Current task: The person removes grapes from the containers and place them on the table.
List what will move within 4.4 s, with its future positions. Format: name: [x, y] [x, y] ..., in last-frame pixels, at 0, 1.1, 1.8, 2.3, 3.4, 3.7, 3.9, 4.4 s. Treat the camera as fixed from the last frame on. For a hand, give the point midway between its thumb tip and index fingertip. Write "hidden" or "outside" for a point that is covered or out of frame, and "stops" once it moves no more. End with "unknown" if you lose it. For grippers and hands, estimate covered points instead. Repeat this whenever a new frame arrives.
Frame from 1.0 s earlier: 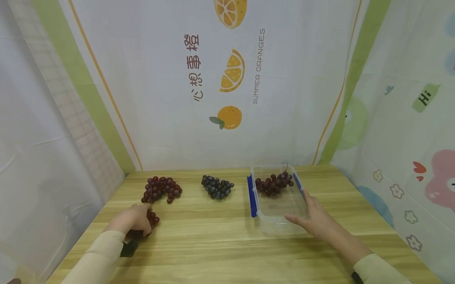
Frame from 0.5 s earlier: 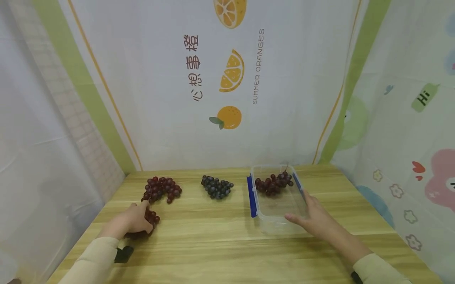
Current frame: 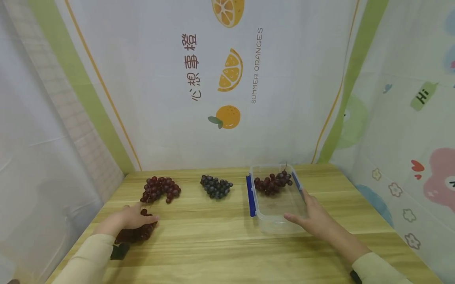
bunch of dark purple-red grapes: [273, 183] [273, 183] [273, 183] [273, 183] [274, 182] [274, 190] [270, 186] [273, 156]
left hand: [148, 211] [184, 182] [224, 161] [263, 170] [272, 195] [277, 190] [277, 182] [279, 145]

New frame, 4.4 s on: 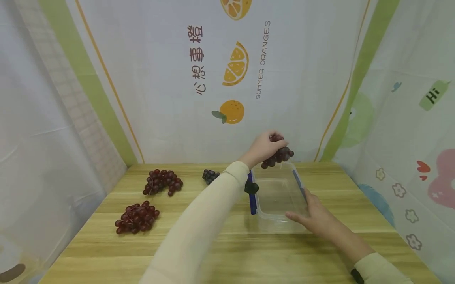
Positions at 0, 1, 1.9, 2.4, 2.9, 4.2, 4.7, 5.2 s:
bunch of dark purple-red grapes: [277, 153] [253, 134] [213, 155] [198, 186] [196, 211] [213, 213] [214, 213] [216, 210]
left hand: [284, 142] [257, 116] [217, 136] [204, 172] [207, 200] [227, 214] [226, 216] [229, 215]

